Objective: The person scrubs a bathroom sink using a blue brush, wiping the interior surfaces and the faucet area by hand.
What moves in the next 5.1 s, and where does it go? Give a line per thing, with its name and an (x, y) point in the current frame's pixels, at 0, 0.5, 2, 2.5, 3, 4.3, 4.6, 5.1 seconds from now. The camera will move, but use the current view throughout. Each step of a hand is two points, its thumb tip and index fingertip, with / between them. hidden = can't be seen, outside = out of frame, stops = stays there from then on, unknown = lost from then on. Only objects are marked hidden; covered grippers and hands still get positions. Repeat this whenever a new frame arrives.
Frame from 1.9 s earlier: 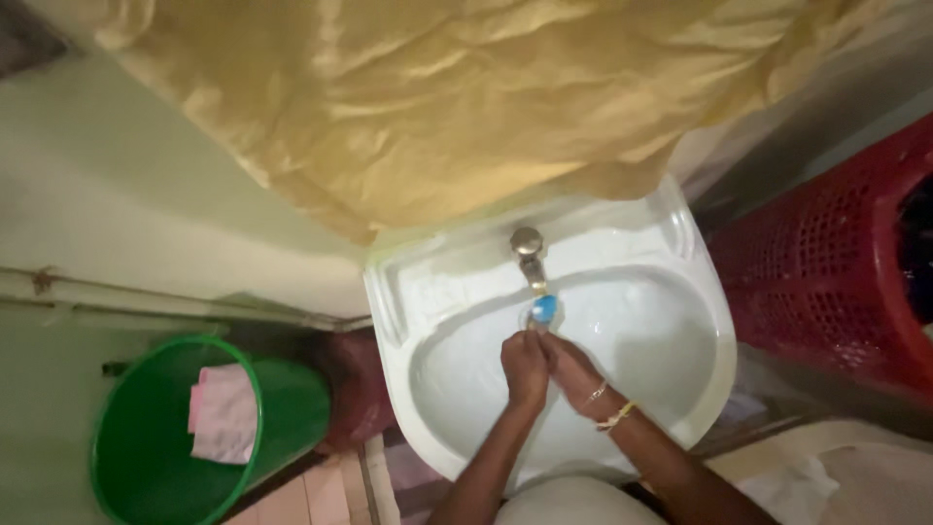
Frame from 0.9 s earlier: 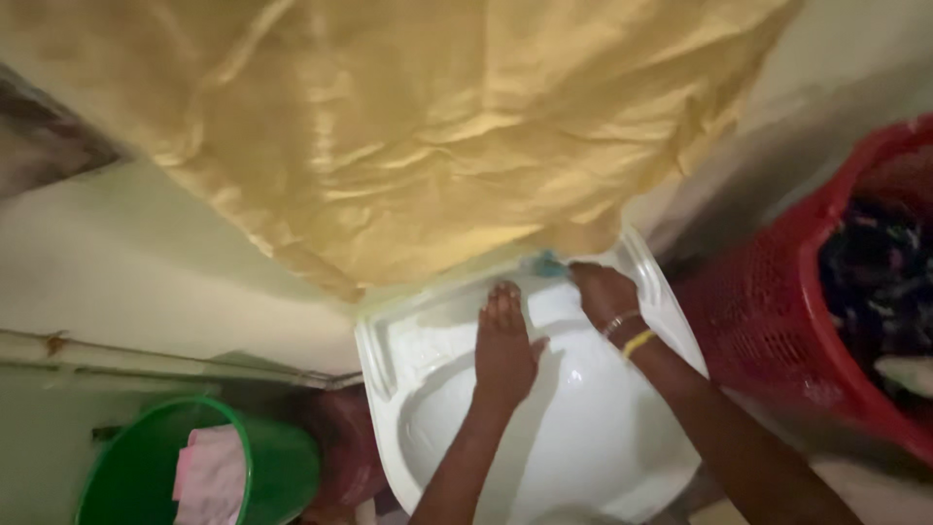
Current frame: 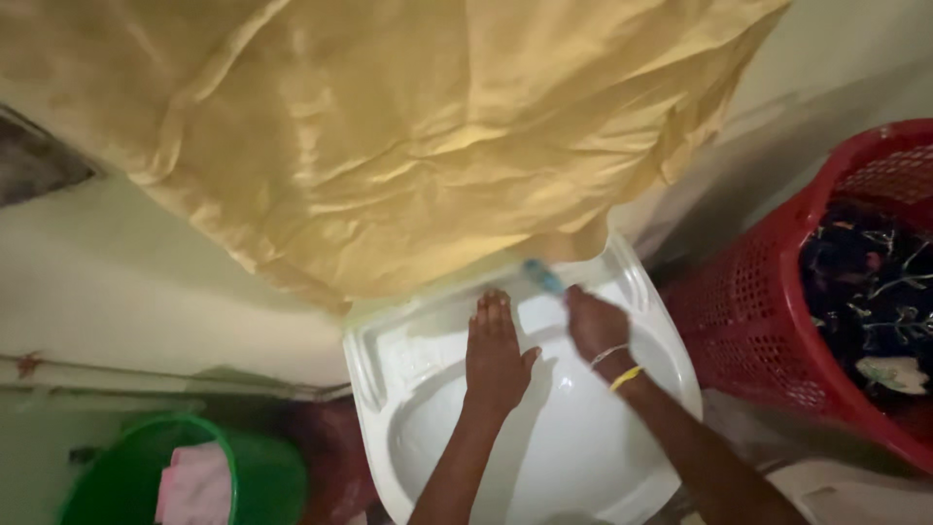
blue scrub brush: (545, 279) (594, 270) (605, 250) (622, 294) (598, 276) (514, 306) (596, 262) (530, 315)
left hand: (538, 348)/(500, 296) (537, 345)/(501, 291) (538, 352)/(497, 294) (534, 347)/(497, 289) (499, 333)/(502, 307) (500, 341)/(491, 293) stops
right hand: (573, 302)/(573, 304) (599, 285)/(603, 293) (625, 260)/(626, 265) (635, 309)/(638, 320) (612, 294)/(612, 299) (536, 323)/(536, 324) (606, 285)/(604, 291) (558, 325)/(557, 328)

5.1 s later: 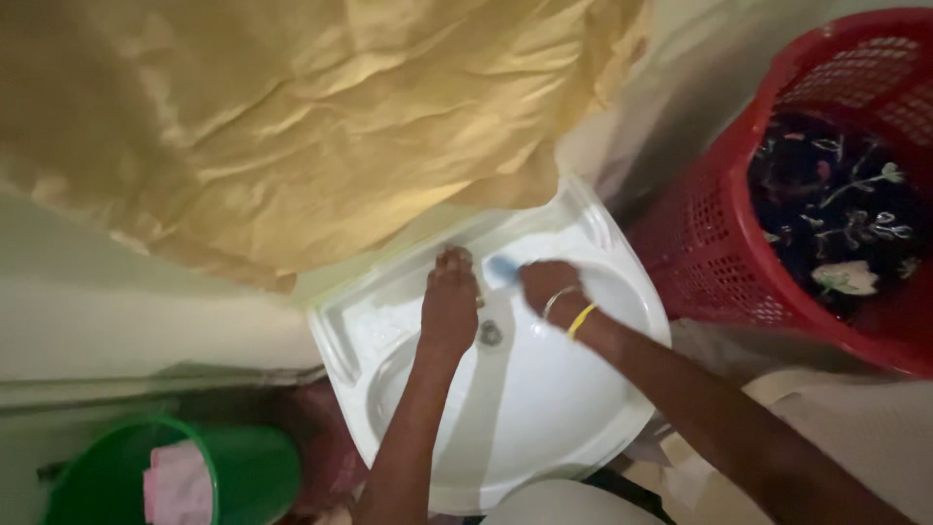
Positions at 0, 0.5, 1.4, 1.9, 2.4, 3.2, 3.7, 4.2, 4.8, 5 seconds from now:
blue scrub brush: (506, 270) (583, 294) hidden hidden hidden hidden (598, 308) (589, 356) (588, 281) (632, 335)
left hand: (476, 302)/(464, 262) (478, 304)/(465, 265) (468, 299)/(471, 273) (485, 292)/(474, 255) (472, 288)/(481, 253) (480, 287)/(479, 261) (493, 298)/(475, 252) (485, 284)/(478, 243) stops
right hand: (534, 276)/(534, 280) (571, 305)/(576, 311) (489, 339)/(490, 339) (487, 345)/(487, 341) (423, 398)/(426, 405) (427, 404)/(426, 399) (617, 321)/(624, 328) (598, 345)/(605, 347) (611, 287)/(616, 290) (641, 344)/(637, 339)

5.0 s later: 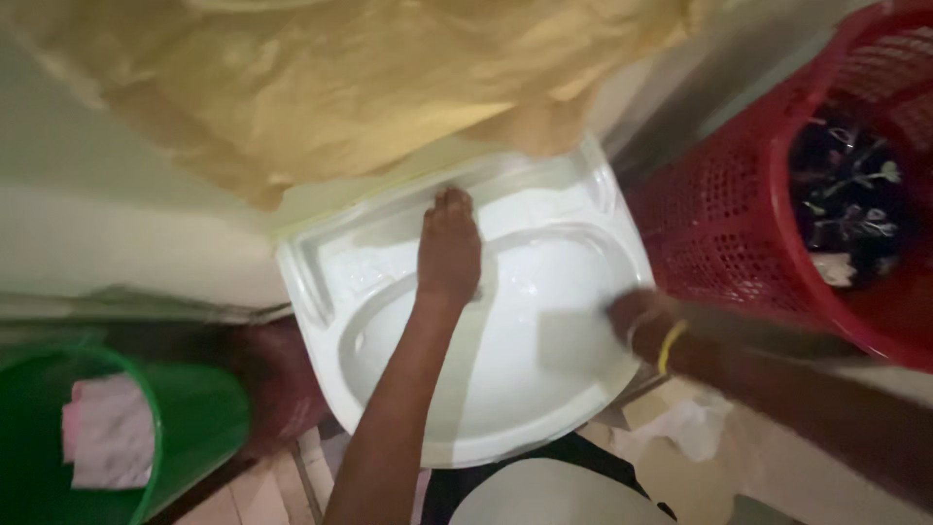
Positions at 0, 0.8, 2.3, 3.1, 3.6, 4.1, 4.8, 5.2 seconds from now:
blue scrub brush: (606, 308) (513, 383) (477, 368) (503, 290) (474, 303) (471, 332) (466, 377) (500, 327)
left hand: (463, 241)/(457, 198) (471, 249)/(460, 199) (470, 249)/(463, 197) (473, 252)/(459, 203) (467, 253)/(457, 201) (458, 248)/(458, 202) (464, 216)/(456, 210) (457, 220)/(453, 210)
right hand: (615, 317)/(610, 312) (538, 392)/(513, 380) (508, 374)/(482, 362) (518, 304)/(520, 308) (497, 314)/(496, 318) (419, 346)/(414, 349) (483, 384)/(484, 378) (508, 334)/(504, 333)

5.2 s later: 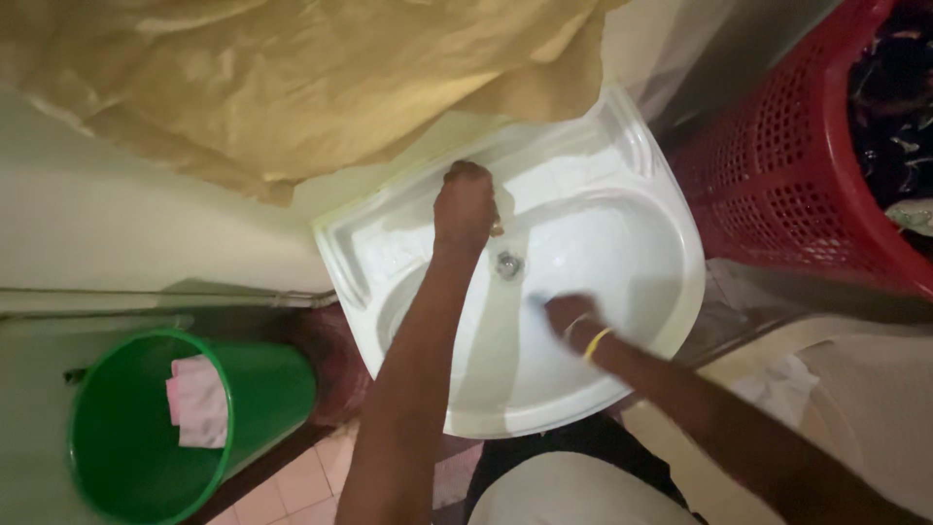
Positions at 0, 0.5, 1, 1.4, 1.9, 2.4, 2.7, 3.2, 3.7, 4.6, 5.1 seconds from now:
blue scrub brush: (538, 302) (556, 326) (559, 321) (529, 332) (489, 348) (470, 367) (459, 377) (568, 234) (618, 208) (655, 196) (595, 203)
left hand: (480, 194)/(474, 183) (477, 199)/(478, 187) (490, 217)/(486, 204) (498, 223)/(479, 174) (502, 232)/(494, 194) (498, 226)/(482, 177) (506, 225)/(480, 171) (524, 237)/(478, 173) (534, 239)/(486, 172) (533, 242)/(487, 171) (499, 225)/(487, 175)
right hand: (547, 309)/(543, 307) (580, 335)/(581, 338) (578, 323)/(580, 326) (461, 350)/(461, 344) (491, 369)/(485, 357) (656, 286)/(658, 289) (494, 388)/(492, 387) (589, 245)/(590, 254) (654, 236)/(657, 242) (666, 221)/(672, 228) (595, 231)/(596, 238)

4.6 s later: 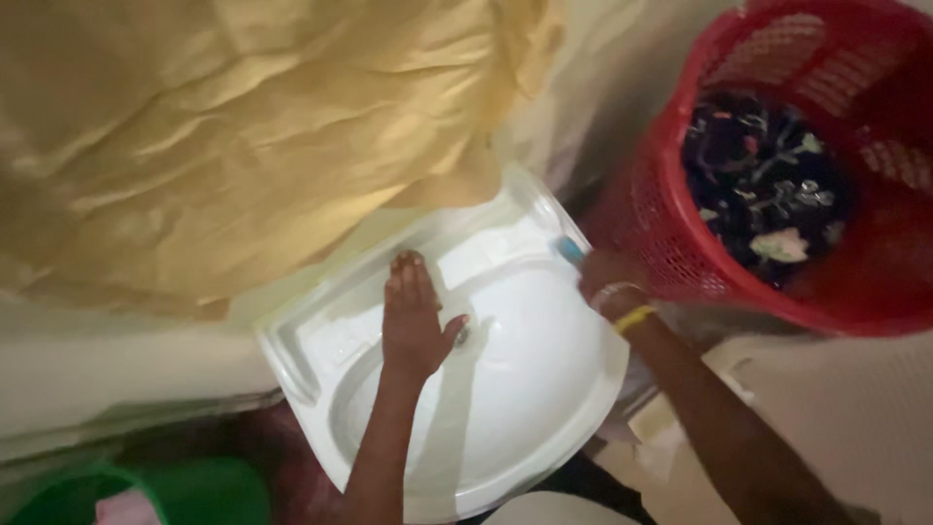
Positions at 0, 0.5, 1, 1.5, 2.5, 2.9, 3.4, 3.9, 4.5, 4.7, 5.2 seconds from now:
blue scrub brush: (571, 252) (522, 265) (464, 280) (464, 231) (525, 180) (507, 205) (433, 237) (444, 220) (515, 186) (468, 214) (528, 210)
left hand: (467, 316)/(415, 258) (434, 303)/(417, 259) stops
right hand: (585, 273)/(591, 278) (526, 290)/(528, 296) (487, 292)/(489, 299) (488, 246)/(488, 247) (542, 206)/(545, 215) (500, 222)/(498, 228) (459, 242)/(461, 240) (478, 228)/(468, 221) (534, 202)/(535, 202) (501, 217)/(499, 218) (539, 227)/(541, 233)

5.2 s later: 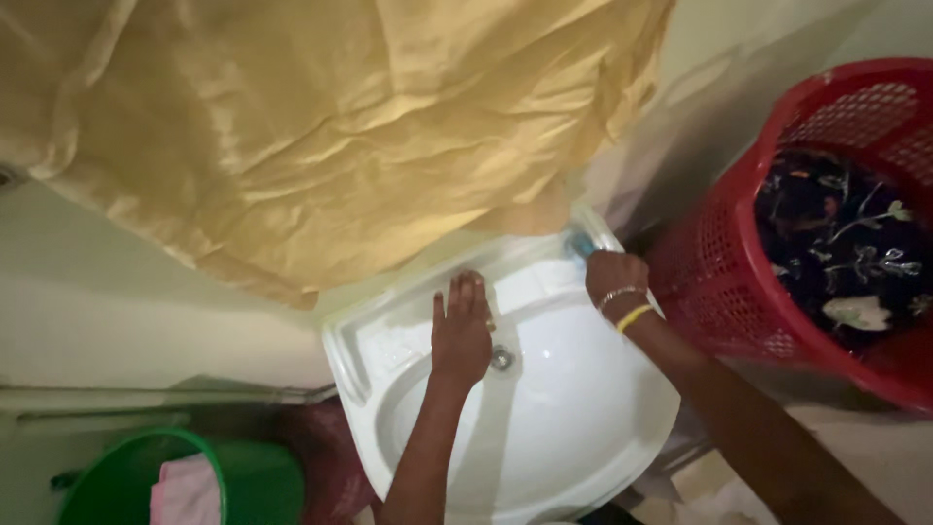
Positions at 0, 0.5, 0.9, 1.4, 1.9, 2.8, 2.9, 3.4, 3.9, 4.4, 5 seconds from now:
blue scrub brush: (583, 246) (513, 272) (491, 286) (510, 281) (574, 250) (567, 307) (526, 319) (517, 324) (554, 314) (591, 305) (591, 305)
right hand: (593, 264)/(594, 269) (529, 293)/(529, 296) (502, 302)/(508, 306) (526, 292)/(526, 295) (589, 265)/(590, 274) (564, 329)/(566, 335) (533, 340)/(530, 332) (511, 330)/(513, 344) (474, 366)/(481, 369) (598, 311)/(604, 320) (589, 317)/(589, 342)

